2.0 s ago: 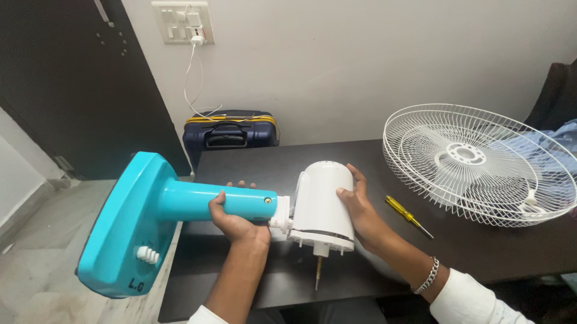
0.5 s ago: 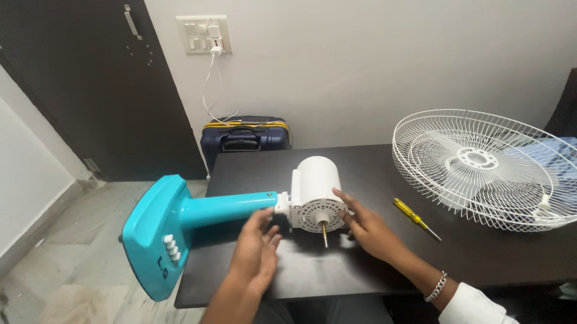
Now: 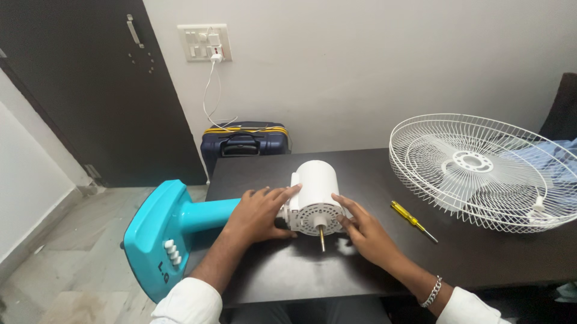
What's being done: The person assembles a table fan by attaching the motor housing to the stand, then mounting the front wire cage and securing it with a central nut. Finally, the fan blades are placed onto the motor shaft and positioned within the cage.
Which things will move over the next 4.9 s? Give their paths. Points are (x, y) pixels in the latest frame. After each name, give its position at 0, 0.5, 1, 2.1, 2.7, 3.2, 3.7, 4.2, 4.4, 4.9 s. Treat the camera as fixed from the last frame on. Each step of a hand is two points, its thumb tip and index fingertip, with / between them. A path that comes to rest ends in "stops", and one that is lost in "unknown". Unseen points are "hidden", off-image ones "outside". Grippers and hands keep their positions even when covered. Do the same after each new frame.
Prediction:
teal fan stand with white motor housing: (233, 211) (222, 217) (255, 219) (237, 213) (236, 214) (233, 213) (233, 213) (229, 211) (233, 212) (248, 213)
left hand: (292, 239)/(298, 185) (289, 233)/(294, 183) (317, 220)/(302, 202) (332, 217)/(313, 185) (327, 213)/(320, 179) (328, 205)/(322, 172) (325, 212)/(318, 177) (325, 210)/(315, 180) (339, 221)/(325, 165) (358, 221)/(348, 165)
right hand: (338, 219)/(332, 196) (339, 212)/(338, 195) (368, 178)/(359, 164) (346, 213)/(354, 171) (346, 220)/(346, 173) (344, 216)/(346, 176) (348, 222)/(362, 158) (353, 211)/(364, 161) (356, 210)/(369, 162) (422, 160)/(400, 165)

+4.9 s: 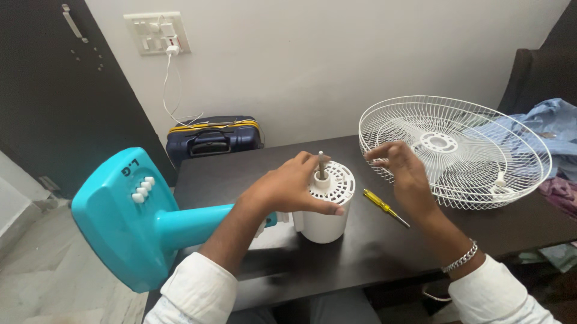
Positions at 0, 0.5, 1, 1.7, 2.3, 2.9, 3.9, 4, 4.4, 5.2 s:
teal fan stand with white motor housing: (222, 218) (217, 223) (225, 221) (225, 224) (223, 223) (225, 221) (233, 165) (233, 164) (236, 159) (245, 164)
left hand: (337, 215)/(324, 158) (351, 204)/(336, 166) (353, 203)/(338, 174) (351, 204)/(337, 168) (349, 190)/(329, 152) (261, 241)/(263, 206) (261, 168)/(273, 156) (261, 166)/(273, 155) (261, 162)/(278, 147) (263, 169)/(271, 157)
right hand: (396, 147)/(375, 153) (453, 91)/(426, 137) (377, 103)/(369, 136) (357, 110)/(362, 133) (370, 111)/(369, 138) (324, 233)/(333, 179) (363, 198)/(326, 192) (352, 206)/(326, 189) (335, 226)/(328, 180) (330, 234)/(344, 180)

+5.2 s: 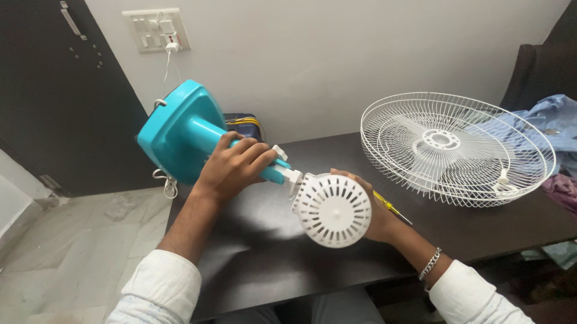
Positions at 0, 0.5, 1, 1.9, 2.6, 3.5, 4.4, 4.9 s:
teal fan stand with white motor housing: (248, 160) (257, 163) (254, 172) (246, 170) (251, 170) (257, 171) (239, 159) (241, 162)
small white oscillation knob: (503, 176) (503, 176) (503, 176) hidden hidden (350, 239) (317, 246) (302, 234)
left hand: (265, 165)/(273, 153) (262, 169)/(269, 159) (254, 187)/(267, 167) (250, 163)/(267, 170) (246, 167)/(270, 171) (289, 182)/(300, 187) (256, 147)/(277, 147) (260, 154)/(281, 154)
right hand: (332, 229)/(345, 175) (334, 242)/(313, 223) (330, 231)/(304, 227) (435, 175)/(436, 166) (498, 177)/(496, 171) (354, 250)/(353, 231) (327, 259)/(325, 240) (311, 244)/(309, 225)

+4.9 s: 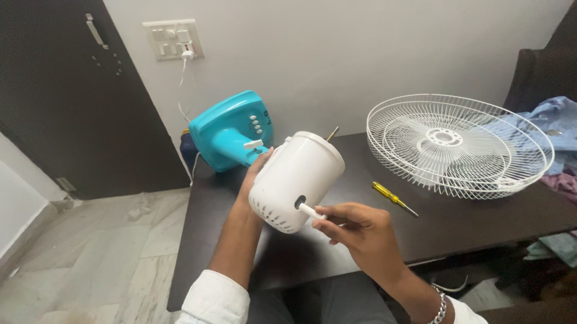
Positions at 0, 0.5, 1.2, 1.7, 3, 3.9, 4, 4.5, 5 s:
teal fan stand with white motor housing: (253, 155) (263, 161) stops
small white oscillation knob: (312, 212) (333, 227) (334, 235) stops
left hand: (271, 148)/(290, 149) (289, 166)/(303, 170) (293, 173)/(304, 178) (296, 175)/(307, 179) (294, 174)/(306, 177) stops
right hand: (319, 226)/(317, 210) (333, 234)/(330, 225) (335, 243)/(337, 233) (338, 248)/(340, 230) (330, 246)/(341, 236) stops

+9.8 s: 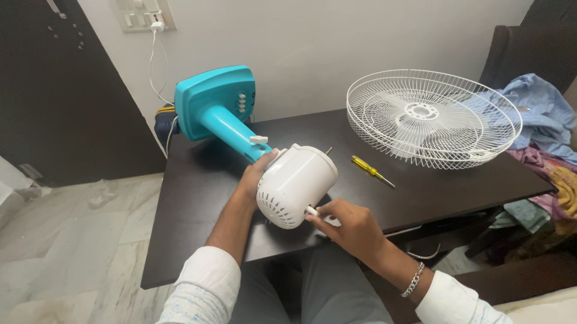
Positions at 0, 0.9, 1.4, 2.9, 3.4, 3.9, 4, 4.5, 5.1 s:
right hand: (310, 220)/(323, 213) (309, 227)/(322, 206) (312, 223)/(326, 214) (315, 223)/(321, 215) (316, 220)/(321, 213) (316, 228)/(316, 219) (318, 223)/(319, 210) (315, 220)/(316, 213) (315, 223)/(312, 209)

